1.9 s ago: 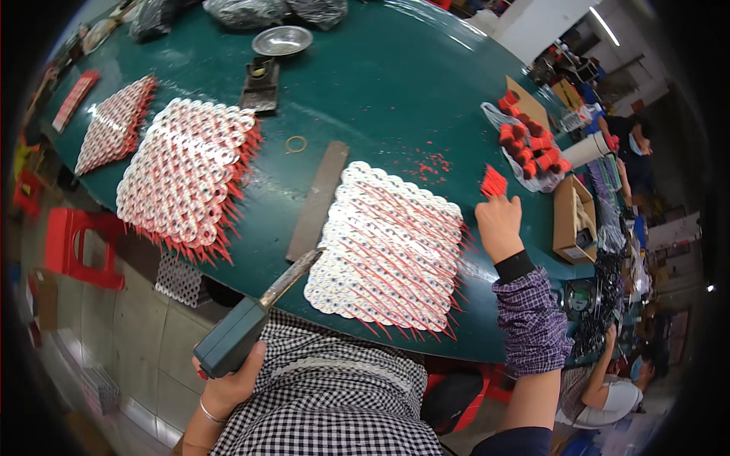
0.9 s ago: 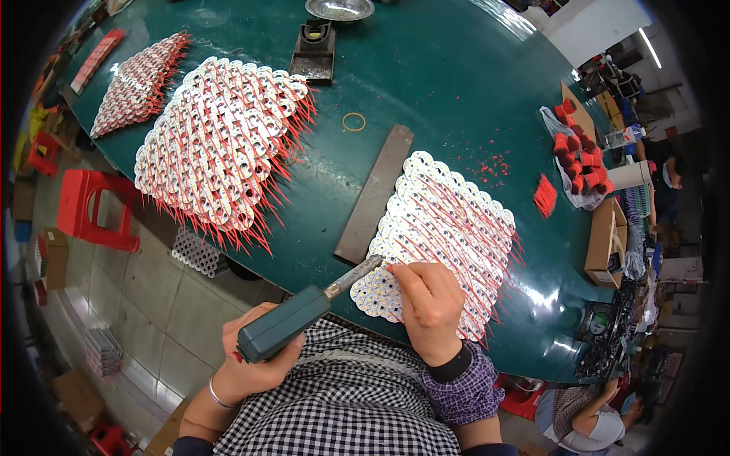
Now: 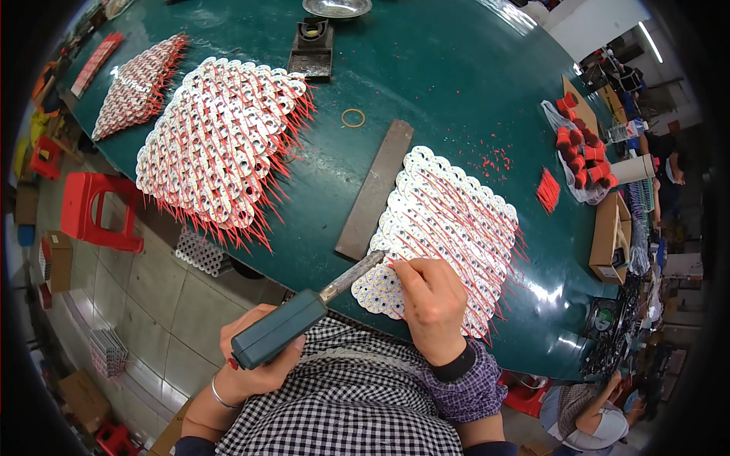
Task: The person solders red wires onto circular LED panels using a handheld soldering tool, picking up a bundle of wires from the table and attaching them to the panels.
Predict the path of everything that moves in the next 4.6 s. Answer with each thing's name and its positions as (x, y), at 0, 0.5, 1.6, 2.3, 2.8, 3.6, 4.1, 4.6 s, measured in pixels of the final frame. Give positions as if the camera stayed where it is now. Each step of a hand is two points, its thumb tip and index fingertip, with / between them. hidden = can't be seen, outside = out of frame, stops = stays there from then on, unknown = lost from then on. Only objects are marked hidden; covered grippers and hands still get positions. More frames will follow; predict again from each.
small bunch of red wires: (392, 263) (418, 276) (391, 260) (390, 258) (395, 277) (391, 276) (388, 278) (383, 278)
right hand: (406, 280)/(401, 264) (431, 290)/(427, 276) (404, 275)/(400, 259) (404, 272)/(398, 259) (408, 291)/(406, 276) (405, 290)/(402, 275) (396, 291)/(396, 281) (392, 291)/(391, 281)

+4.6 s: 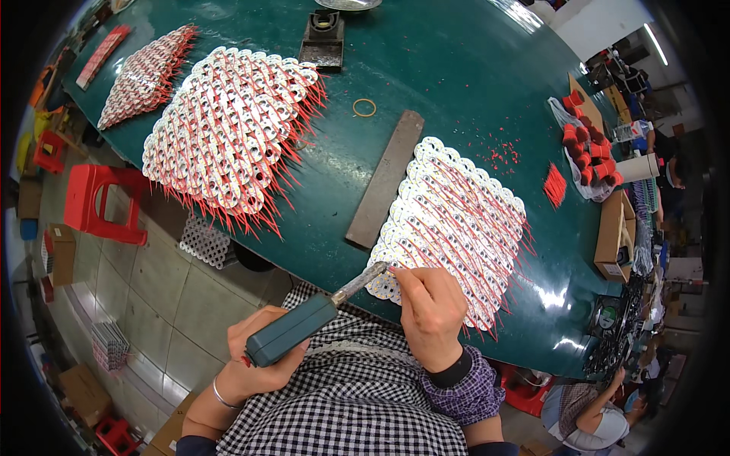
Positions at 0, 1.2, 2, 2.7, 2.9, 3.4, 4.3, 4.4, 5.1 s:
green-handled soldering tool: (315, 311) (314, 327) (298, 330) (307, 331) (307, 331) (304, 331) (304, 331) (301, 332) (313, 325)
small bunch of red wires: (392, 268) (394, 286) (394, 289) (385, 287) (385, 287) (392, 286) hidden hidden hidden
left hand: (304, 342)/(296, 325) (303, 352)/(299, 335) (297, 355)/(289, 342) (296, 357)/(292, 341) (297, 358)/(291, 345) (298, 357)/(291, 344) (297, 358)/(289, 347) (296, 357)/(288, 347) (305, 354)/(297, 341)
right hand: (401, 281)/(401, 271) (404, 298)/(401, 290) (403, 301)/(400, 288) (394, 299)/(392, 290) (396, 302)/(392, 288) (400, 299)/(400, 288) unknown

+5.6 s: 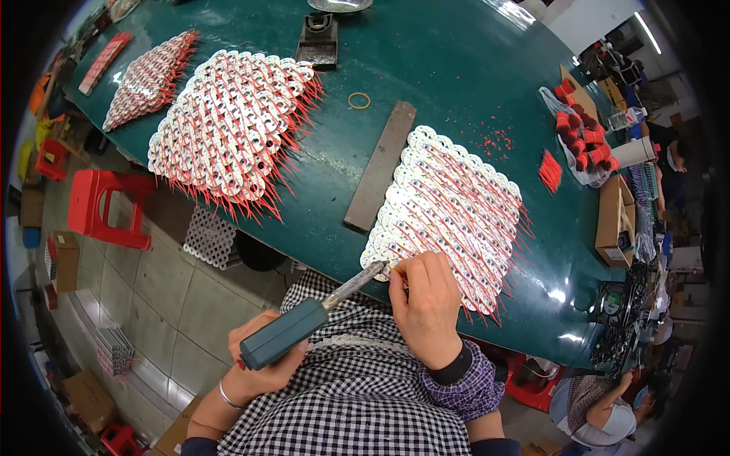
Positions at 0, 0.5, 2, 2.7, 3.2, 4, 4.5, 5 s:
green-handled soldering tool: (306, 317) (256, 302) (169, 258) (295, 253) (314, 269) (403, 323) (416, 329) (415, 331)
white LED panel sheet with red wires: (445, 217) (446, 217) (231, 122) stops
small bunch of red wires: hidden hidden hidden (541, 160) (550, 161) (485, 307) (481, 302) (480, 302)
left hand: (304, 344)/(296, 331) (276, 335)/(268, 318) (198, 287)/(179, 266) (324, 292)/(306, 257) (339, 309)/(323, 275) (398, 359)/(397, 337) (404, 357)/(409, 338) (401, 359)/(401, 343)
right hand: (398, 274)/(404, 272) (408, 291)/(413, 258) (542, 159)/(541, 151) (542, 165)/(544, 162) (558, 167)/(555, 158) (486, 314)/(493, 302) (483, 312)/(490, 301) (483, 314)/(488, 299)

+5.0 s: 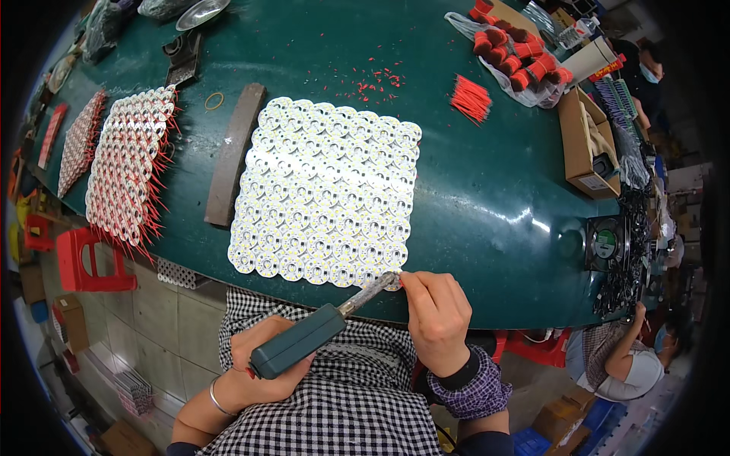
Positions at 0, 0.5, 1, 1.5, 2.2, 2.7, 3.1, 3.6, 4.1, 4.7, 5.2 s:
green-handled soldering tool: (321, 324) (296, 327) (296, 326) (309, 331) (313, 333) (302, 334) (300, 320) (314, 311) (304, 317) (317, 307) (322, 307)
small bunch of red wires: (400, 278) (406, 284) (396, 288) (393, 286) (392, 286) (394, 285) (400, 269) (395, 265) (395, 265) (403, 260) (402, 262)
left hand: (310, 355)/(302, 339) (299, 354)/(294, 336) (297, 352)/(292, 334) (301, 359)/(294, 340) (301, 360)/(294, 342) (296, 357)/(293, 340) (295, 349)/(290, 330) (304, 340)/(300, 315) (300, 343)/(297, 323) (303, 335)/(303, 313) (308, 337)/(306, 317)
right hand: (411, 292)/(408, 274) (417, 294)/(413, 274) (405, 299)/(403, 283) (407, 296)/(403, 284) (407, 297)/(401, 284) (406, 296)/(402, 285) (412, 284)/(410, 266) (409, 280)/(404, 261) (407, 280)/(405, 262) (416, 267)/(414, 256) (416, 269)/(412, 256)

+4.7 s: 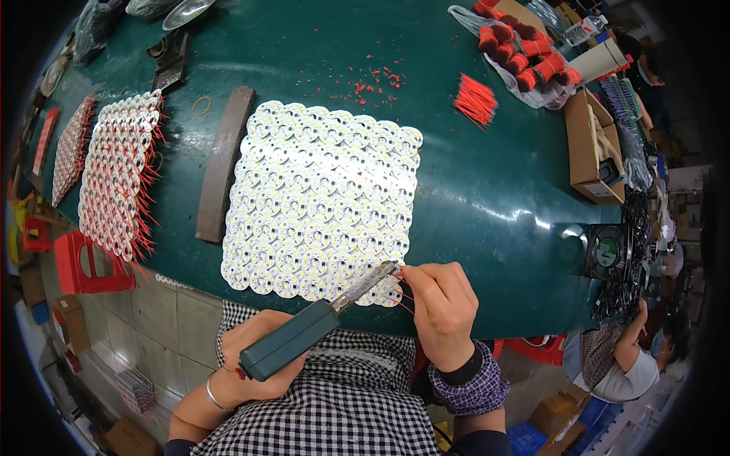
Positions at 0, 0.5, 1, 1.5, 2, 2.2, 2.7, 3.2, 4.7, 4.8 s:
green-handled soldering tool: (314, 320) (318, 320) (300, 315) (307, 306) (313, 307) (301, 314) (310, 302) (316, 297) (310, 279) (314, 279)
small bunch of red wires: (400, 272) (400, 274) (412, 263) (395, 260) (395, 259) (395, 259) (403, 248) (401, 247) (396, 229) (397, 230)
left hand: (300, 349)/(299, 328) (306, 350)/(303, 332) (295, 342)/(295, 325) (297, 336)/(296, 316) (301, 337)/(299, 315) (295, 340)/(293, 322) (300, 332)/(299, 314) (306, 326)/(304, 302) (301, 314)/(298, 297) (302, 313)/(299, 298)
right hand: (414, 279)/(412, 269) (414, 280)/(410, 269) (430, 284)/(424, 257) (411, 267)/(405, 253) (413, 268)/(405, 255) (411, 276)/(406, 253) (418, 266)/(413, 243) (416, 266)/(412, 245) (415, 250)/(407, 228) (414, 251)/(406, 229)

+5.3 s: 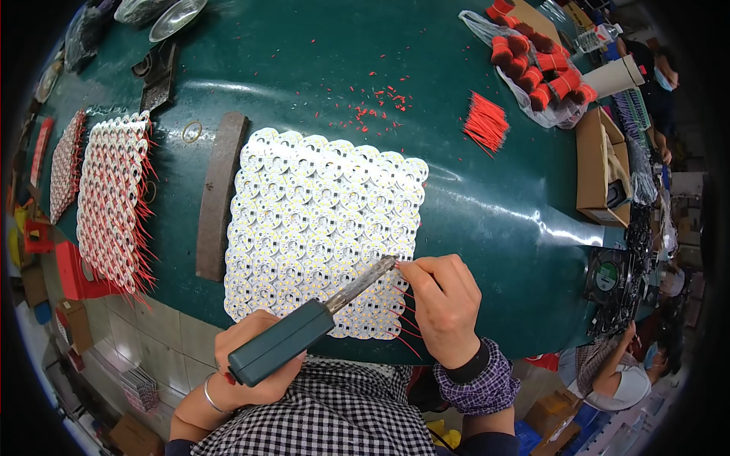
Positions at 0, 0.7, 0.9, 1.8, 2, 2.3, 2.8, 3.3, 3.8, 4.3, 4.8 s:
green-handled soldering tool: (307, 320) (323, 305) (326, 306) (309, 293) (311, 289) (315, 288) (319, 288) (320, 290) (307, 289) (328, 280) (306, 285)
small bunch of red wires: (398, 264) (410, 259) (411, 259) (404, 241) (402, 240) (401, 241) (402, 240) (400, 240) (405, 240) (410, 235) (408, 235)
left hand: (301, 350)/(297, 337) (309, 341)/(308, 325) (311, 340)/(310, 326) (301, 331)/(300, 314) (303, 326)/(301, 308) (305, 322)/(302, 307) (307, 325)/(304, 312) (306, 329)/(303, 314) (299, 326)/(297, 311) (313, 320)/(312, 304) (303, 324)/(303, 306)
right hand: (412, 285)/(407, 266) (420, 276)/(420, 259) (422, 276)/(420, 259) (416, 256)/(414, 242) (414, 253)/(411, 240) (414, 258)/(409, 242) (415, 254)/(410, 239) (414, 254)/(409, 239) (420, 254)/(415, 238) (421, 248)/(421, 232) (421, 247)/(422, 233)

